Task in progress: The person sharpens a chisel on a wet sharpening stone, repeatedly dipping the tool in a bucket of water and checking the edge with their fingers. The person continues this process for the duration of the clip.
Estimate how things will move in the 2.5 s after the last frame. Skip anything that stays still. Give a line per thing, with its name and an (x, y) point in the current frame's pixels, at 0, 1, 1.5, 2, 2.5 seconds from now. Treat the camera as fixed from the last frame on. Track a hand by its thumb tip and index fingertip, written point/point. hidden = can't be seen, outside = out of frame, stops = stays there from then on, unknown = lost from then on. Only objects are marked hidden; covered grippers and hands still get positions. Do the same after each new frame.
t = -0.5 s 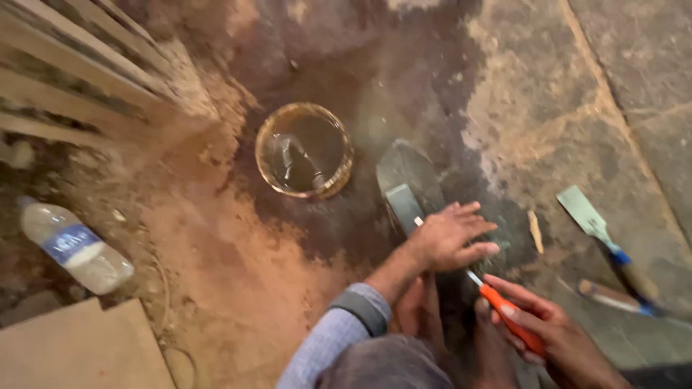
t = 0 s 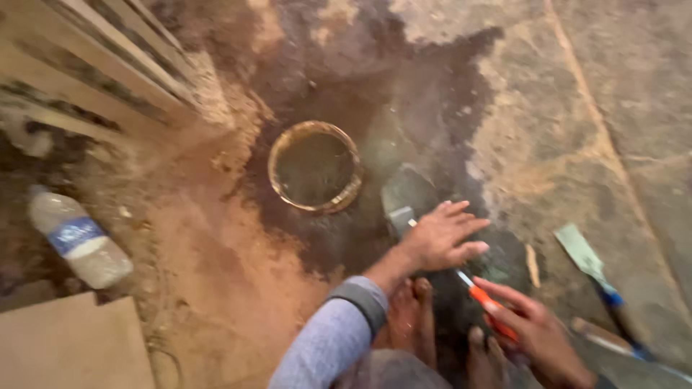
orange-handled chisel: (474, 289) (458, 279) (461, 276) (462, 280) (454, 275)
left hand: (482, 254)/(484, 226) (476, 239)/(459, 243) (471, 230)/(458, 234) (475, 234)/(463, 238) (480, 237)/(466, 240)
right hand: (495, 315)/(482, 294) (483, 315)/(473, 296) (483, 308)/(476, 289) (486, 320)/(478, 293) (470, 314)/(467, 284)

